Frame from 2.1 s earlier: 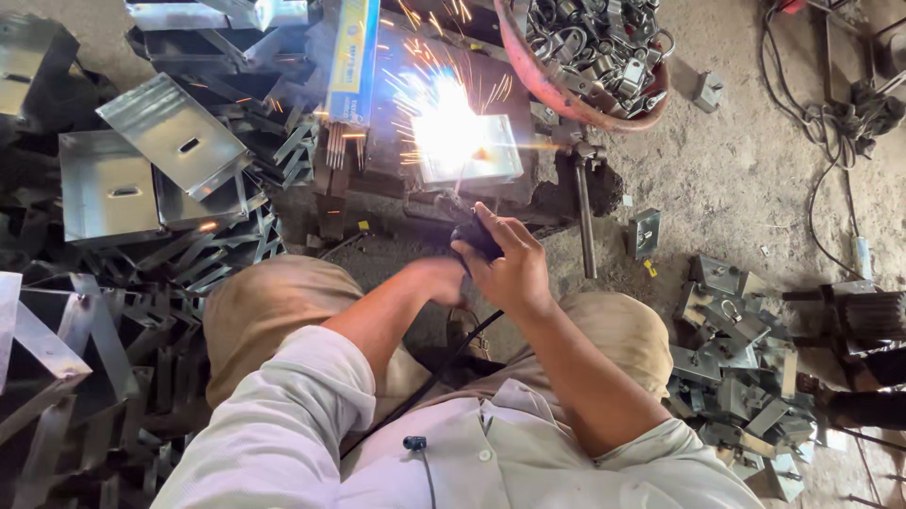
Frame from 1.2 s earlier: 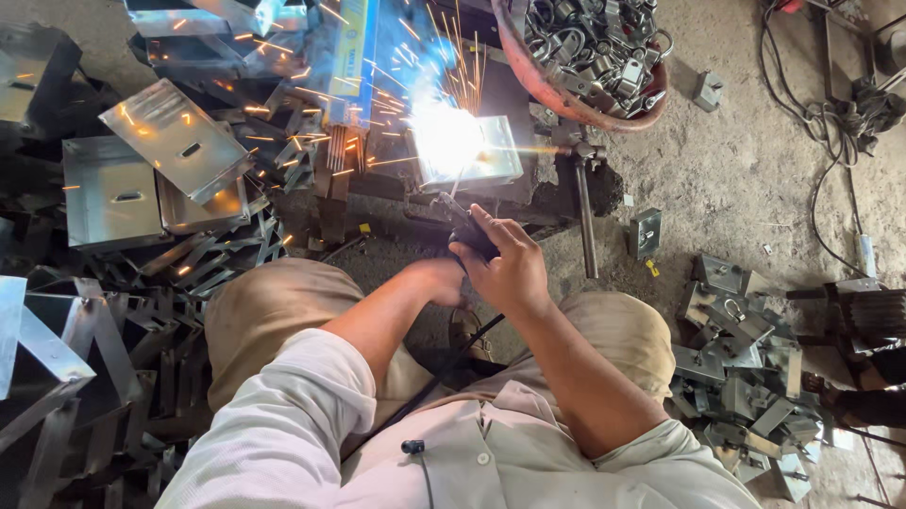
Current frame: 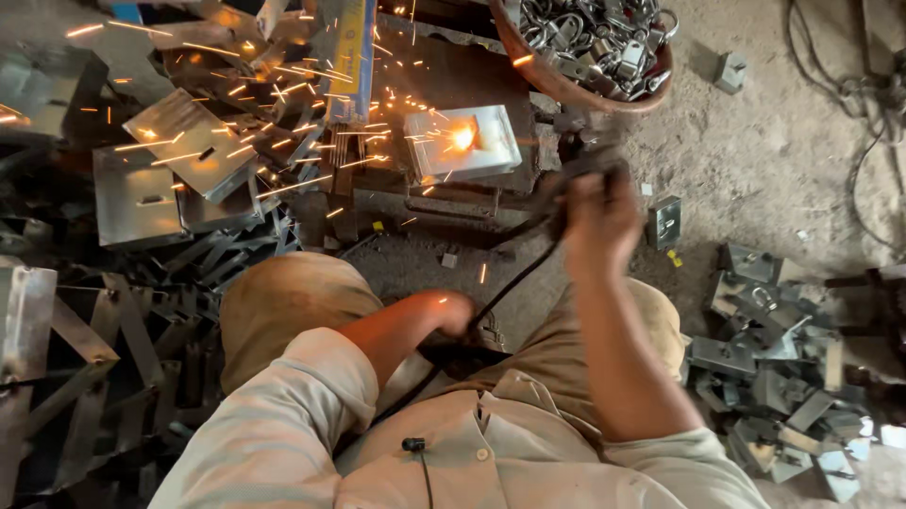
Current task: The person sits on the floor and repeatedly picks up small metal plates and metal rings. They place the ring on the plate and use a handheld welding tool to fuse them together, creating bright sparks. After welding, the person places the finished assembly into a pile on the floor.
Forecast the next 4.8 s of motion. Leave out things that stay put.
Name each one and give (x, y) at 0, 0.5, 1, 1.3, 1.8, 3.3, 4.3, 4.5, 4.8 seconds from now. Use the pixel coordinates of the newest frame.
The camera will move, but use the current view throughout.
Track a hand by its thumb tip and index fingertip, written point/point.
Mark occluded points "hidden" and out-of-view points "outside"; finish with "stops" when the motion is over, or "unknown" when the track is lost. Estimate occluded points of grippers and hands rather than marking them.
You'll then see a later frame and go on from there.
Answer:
black welding electrode holder: (580, 175) (685, 349) (680, 369) stops
metal box with attached ring: (463, 143) (478, 134) (464, 125) (519, 180) (789, 360) hidden hidden hidden hidden
slotted metal box: hidden hidden hidden hidden hidden outside (450, 179) (441, 199) (441, 199)
left hand: (463, 354)/(465, 333) (446, 184)/(431, 115) (448, 177)/(456, 117) (523, 214)/(542, 159) (665, 302)/(671, 261) outside (475, 171)/(458, 171) (554, 118)/(534, 114) (617, 117)/(609, 82)
right hand: (592, 181)/(586, 169) (686, 341)/(676, 338) (652, 367)/(638, 383) (647, 366)/(638, 382) (669, 371)/(658, 388) (523, 183)/(523, 188) (503, 226)/(502, 220) (483, 252)/(484, 229) (475, 249)/(475, 235)

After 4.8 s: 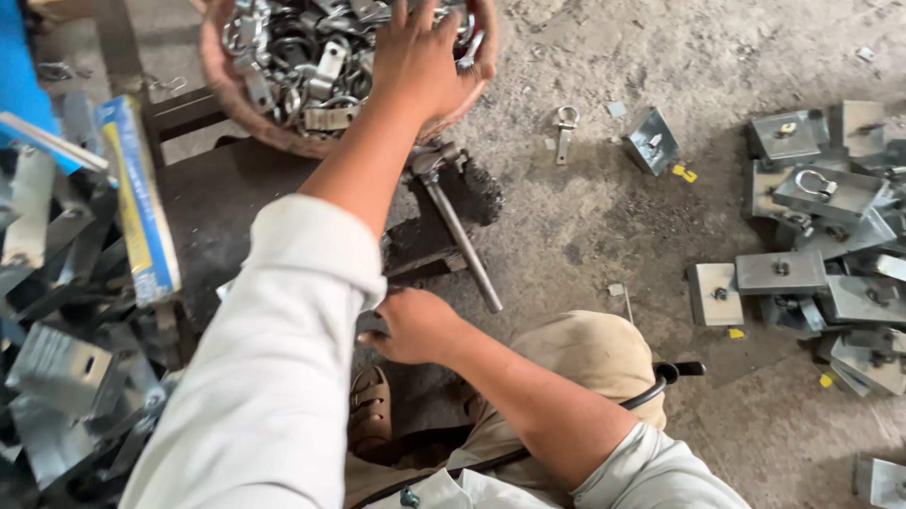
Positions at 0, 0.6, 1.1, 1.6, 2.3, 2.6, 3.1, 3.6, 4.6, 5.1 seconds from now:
slotted metal box: (296, 318) (296, 318) (296, 318) (296, 318) (296, 318) (296, 318) (296, 318) (296, 318) (219, 244) (231, 232)
metal ring with tab: hidden (413, 39) (282, 282) (251, 286) (266, 273) (274, 270) (288, 236) (285, 246) (202, 239) (236, 221)
steel-handled hammer: (453, 226) (453, 226) (453, 226) (444, 179) (553, 466) (315, 329) (327, 339) (353, 308) (456, 185) (454, 205)
left hand: (481, 68)/(450, 20) (437, 54)/(409, 45) (252, 241)/(263, 239) (239, 255)/(235, 248) (249, 244)/(255, 239) (257, 245)/(260, 238) (266, 226)/(260, 215) (262, 233)/(246, 222) (262, 284)/(236, 267) (237, 216)/(225, 210)
right hand: (367, 342)/(372, 314) (373, 303)/(376, 256) (360, 296)/(373, 232) (465, 220)/(473, 184) (367, 376)/(358, 332) (359, 384)/(359, 339) (368, 370)/(375, 346) (355, 366)/(363, 340) (476, 235)/(481, 192) (647, 277)/(683, 257)

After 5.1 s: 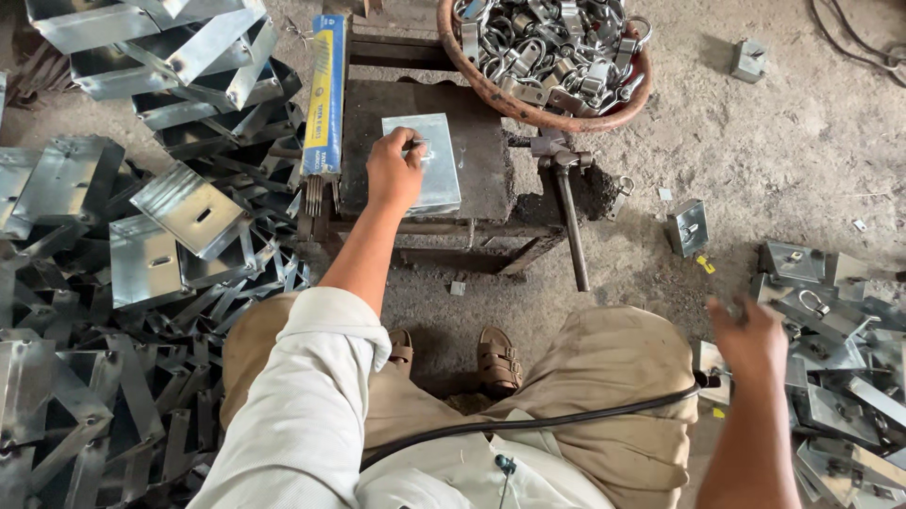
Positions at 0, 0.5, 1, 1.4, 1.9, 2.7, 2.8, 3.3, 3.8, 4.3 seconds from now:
black welding electrode holder: (708, 380) (702, 378) (728, 224) (528, 200) (504, 200) (502, 195) (502, 195) (503, 193) (525, 187) (561, 204)
left hand: (419, 148)/(414, 140) (419, 141)/(415, 134) (413, 140)/(412, 133) (406, 141)/(403, 135) (406, 139)/(402, 134) (401, 136)/(400, 132) (402, 136)/(401, 132) (391, 146)/(396, 131) (395, 131)/(390, 124) (462, 214)/(383, 182)
right hand: (705, 306)/(731, 302) (708, 366)/(673, 369) (755, 212)/(726, 204) (502, 215)/(531, 193) (473, 212)/(501, 180) (474, 210)/(494, 188) (474, 209)/(493, 189) (474, 208)/(492, 192) (491, 199)/(517, 176) (524, 207)/(548, 186)

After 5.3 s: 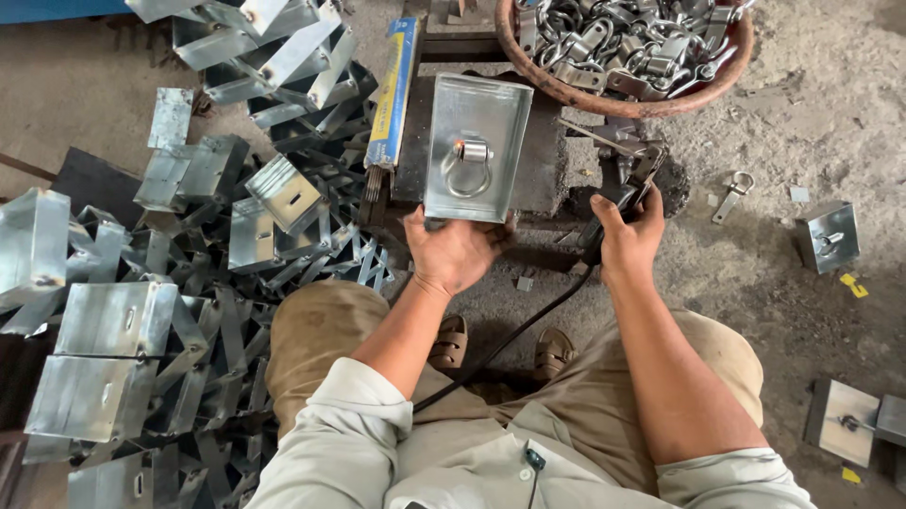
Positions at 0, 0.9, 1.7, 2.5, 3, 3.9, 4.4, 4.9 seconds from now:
black welding electrode holder: (630, 194) (576, 207) (565, 207) (566, 206) (564, 204) (421, 250) (388, 225) (386, 225)
slotted metal box: (476, 150) (482, 169) (487, 161) (491, 161) (489, 157) (451, 159) stops
left hand: (415, 207)/(487, 190) (434, 213)/(430, 128) (438, 208)/(437, 135) (441, 207)/(440, 137) (439, 204)/(438, 132) (511, 324)/(520, 293) (514, 321)/(533, 299) (517, 317)/(539, 302)
right hand: (598, 199)/(626, 178) (544, 214)/(582, 184) (541, 212)/(564, 188) (541, 211)/(562, 192) (541, 210)/(558, 195) (428, 264)/(445, 219) (399, 243)/(406, 200) (400, 243)/(406, 201)

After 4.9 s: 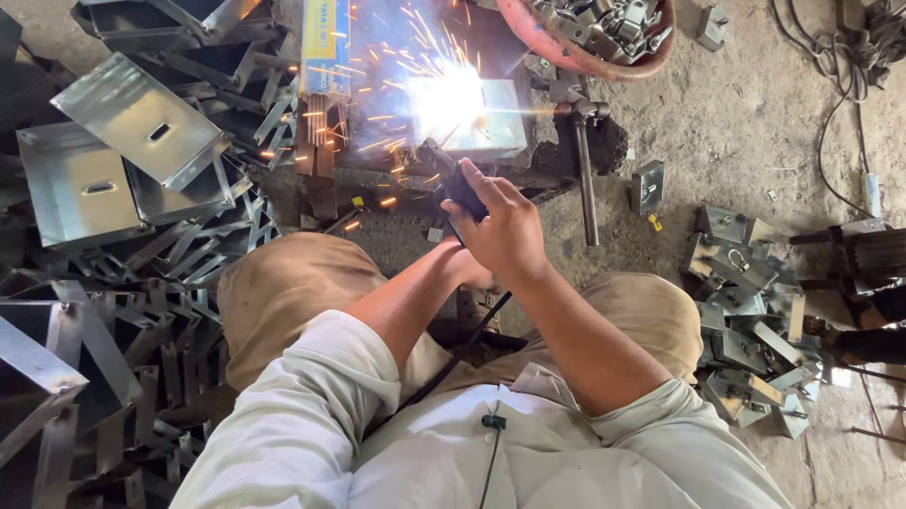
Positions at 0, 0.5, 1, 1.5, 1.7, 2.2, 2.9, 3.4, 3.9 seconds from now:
black welding electrode holder: (460, 188) (471, 190) (460, 183) (461, 176) (462, 174) (708, 148) (705, 325) stops
slotted metal box: (467, 117) (467, 117) (467, 117) (467, 117) (467, 117) (467, 117) (459, 97) (452, 139) (787, 298)
metal ring with tab: (480, 107) (480, 107) (480, 107) (480, 107) (480, 107) (480, 107) (464, 94) (645, 205) (792, 296)
left hand: (496, 278)/(512, 263) (495, 282)/(507, 268) (505, 287)/(509, 266) (502, 288)/(508, 259) (501, 288)/(507, 256) (491, 304)/(493, 290) (426, 143)/(441, 44) (502, 167)/(532, 112) (644, 258)/(670, 223)
right hand: (447, 207)/(465, 160) (452, 208)/(472, 159) (454, 202)/(471, 154) (453, 198)/(472, 152) (454, 196)/(472, 149) (748, 142)/(699, 134) (674, 323)/(655, 317) (665, 327)/(652, 344) (700, 327)/(685, 343)

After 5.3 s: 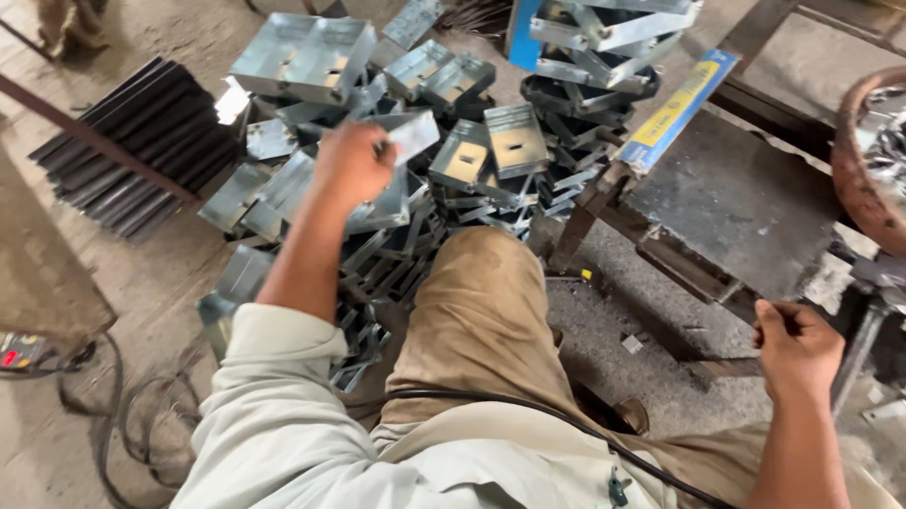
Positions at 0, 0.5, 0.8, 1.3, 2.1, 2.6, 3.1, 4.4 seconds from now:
slotted metal box: (403, 144) (688, 218) (737, 260) (721, 252) (713, 246) stops
metal ring with tab: hidden hidden hidden hidden hidden (902, 268) (780, 308) (709, 243)
left hand: (400, 147)/(388, 145) (669, 196)/(659, 206) (735, 275)/(729, 249) (700, 249)/(704, 240) outside (870, 280)/(857, 274) (779, 294)/(758, 309) (724, 218)/(728, 213)
right hand: (762, 303)/(760, 311) (743, 300)/(739, 307) (744, 320)/(749, 314) (708, 304)/(711, 295) (744, 301)/(760, 297) (861, 331)/(786, 297) (764, 323)/(843, 297) (813, 373)/(838, 377)

